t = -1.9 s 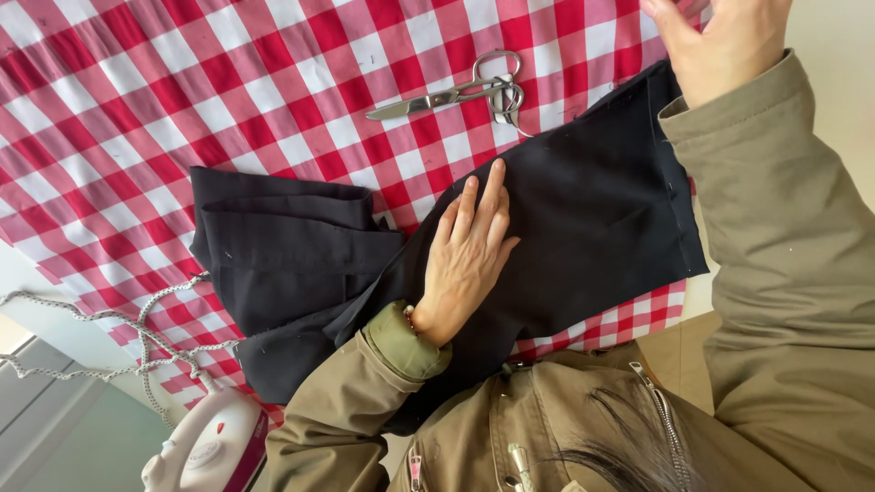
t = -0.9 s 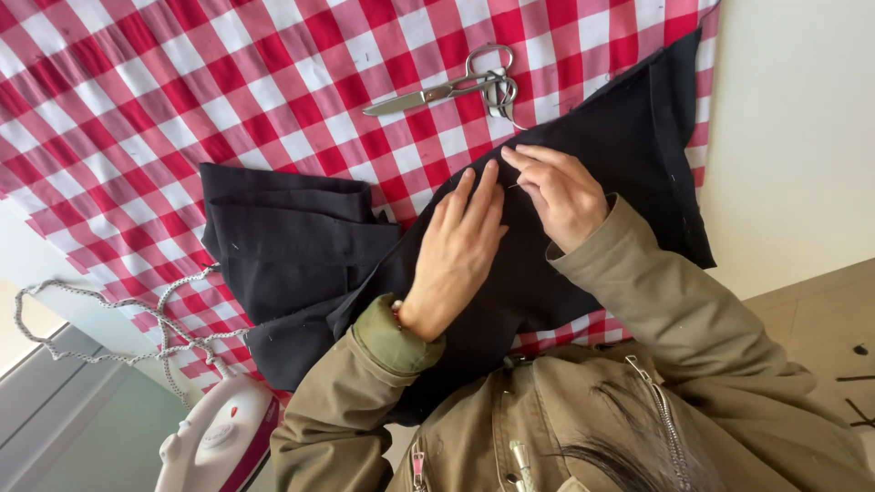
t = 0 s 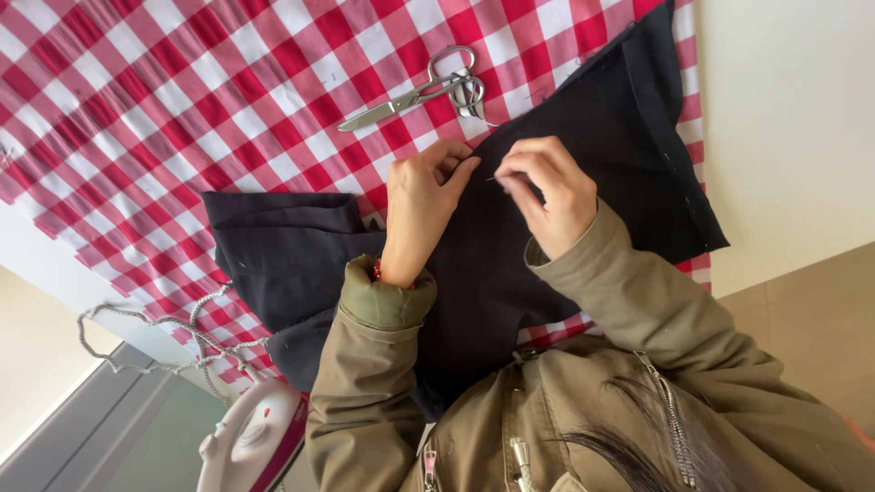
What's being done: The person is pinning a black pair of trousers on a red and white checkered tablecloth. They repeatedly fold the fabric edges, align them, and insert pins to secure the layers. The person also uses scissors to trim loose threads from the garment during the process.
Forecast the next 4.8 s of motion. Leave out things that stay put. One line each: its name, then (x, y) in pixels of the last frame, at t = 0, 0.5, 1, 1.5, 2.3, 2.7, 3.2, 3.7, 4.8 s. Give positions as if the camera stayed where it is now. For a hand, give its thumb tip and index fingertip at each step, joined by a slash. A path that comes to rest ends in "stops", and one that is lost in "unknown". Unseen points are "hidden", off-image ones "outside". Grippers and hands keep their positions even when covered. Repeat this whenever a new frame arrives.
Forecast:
left hand: (476, 159)/(465, 153) (479, 158)/(474, 144) (484, 161)/(481, 150) (483, 158)/(480, 148) (485, 151)/(479, 143) (484, 150)/(476, 142) (482, 149)/(479, 137) (497, 161)/(497, 149) (498, 188)/(492, 148)
right hand: (500, 176)/(504, 169) (491, 177)/(497, 171) (489, 169)/(513, 162) (494, 178)/(516, 170) outside (581, 23)/(588, 22) (497, 164)/(502, 156) (499, 163)/(510, 158) (540, 156)/(533, 120)

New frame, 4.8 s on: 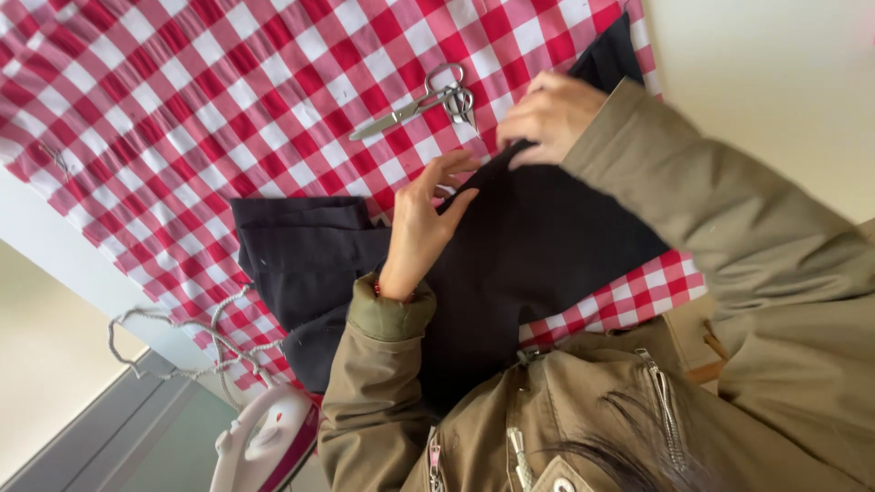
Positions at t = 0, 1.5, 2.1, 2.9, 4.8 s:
black trousers: (485, 267) (437, 283) (431, 267) (404, 264) (449, 290)
left hand: (474, 190)/(465, 154) (444, 202)/(435, 185) (436, 193)/(430, 170) (460, 255)/(460, 210) (457, 226)/(464, 196)
right hand: (517, 163)/(507, 131) (548, 137)/(548, 125) (471, 186)/(461, 171) (477, 179)/(487, 167) (455, 26)/(466, 25)

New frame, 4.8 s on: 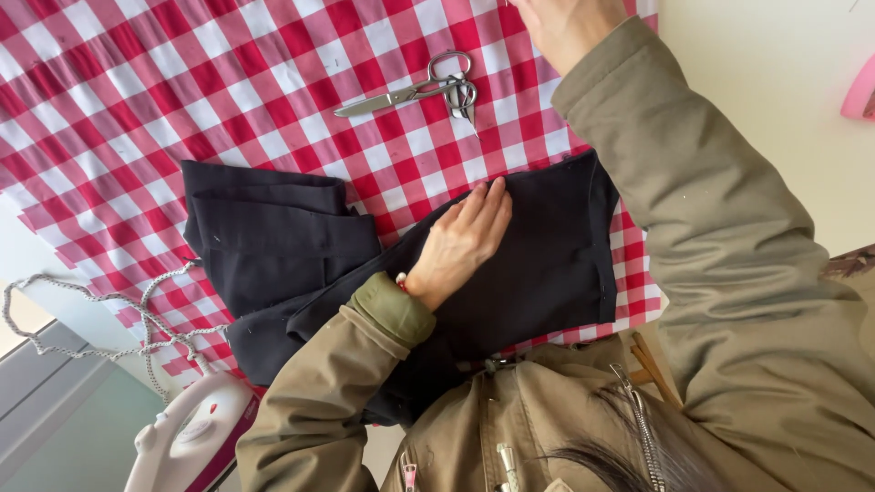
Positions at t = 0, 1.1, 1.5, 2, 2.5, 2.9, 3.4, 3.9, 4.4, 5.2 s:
black trousers: (472, 287) (485, 282) (483, 277) (486, 279) (484, 280) (481, 282) (479, 284) (478, 284) (479, 283) (509, 267)
small silver pin: hidden (519, 191) (525, 178) (521, 173) (515, 184) (511, 183) hidden hidden hidden hidden
left hand: (487, 220)/(501, 190) (499, 180)/(497, 174) (510, 186)/(510, 151) (514, 182)/(511, 161) (512, 175)/(507, 156) (516, 176)/(515, 156) (511, 171)/(506, 149) (507, 171)/(505, 143) (514, 164)/(512, 138) (581, 141)/(582, 111)
right hand: (518, 3)/(527, 6) (526, 193)/(532, 184) (532, 181)/(541, 172) (529, 176)/(539, 169) (519, 192)/(529, 190) (511, 195)/(526, 191) (506, 193)/(533, 189) (510, 189)/(536, 192) (572, 189)/(587, 160) (596, 142)/(608, 136)

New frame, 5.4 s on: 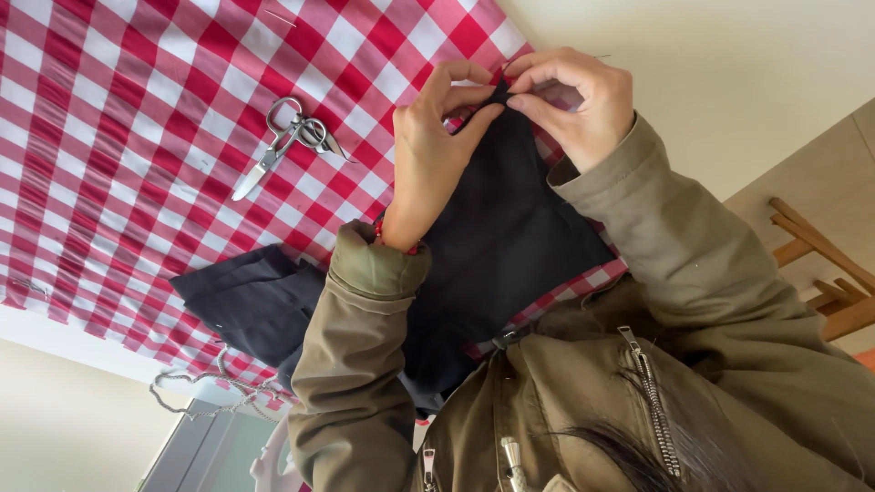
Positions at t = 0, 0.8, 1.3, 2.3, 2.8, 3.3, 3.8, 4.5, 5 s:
black trousers: (451, 276) (456, 274) (453, 276) (455, 280) (447, 294) (441, 300) (425, 301) (450, 293) (450, 293)
small silver pin: hidden hidden hidden hidden hidden hidden hidden (466, 162) (507, 102)
left hand: (498, 107)/(478, 73) (500, 89)/(487, 65) (462, 63)/(450, 20) (469, 69)/(455, 52) (508, 93)/(504, 75) (503, 104)/(488, 94) (491, 102)/(490, 84) (499, 87)/(490, 71) (494, 89)/(487, 74)
right hand: (514, 100)/(519, 87) (516, 97)/(535, 76) (518, 98)/(549, 79) (521, 91)/(566, 75) (527, 64)/(545, 52) unknown

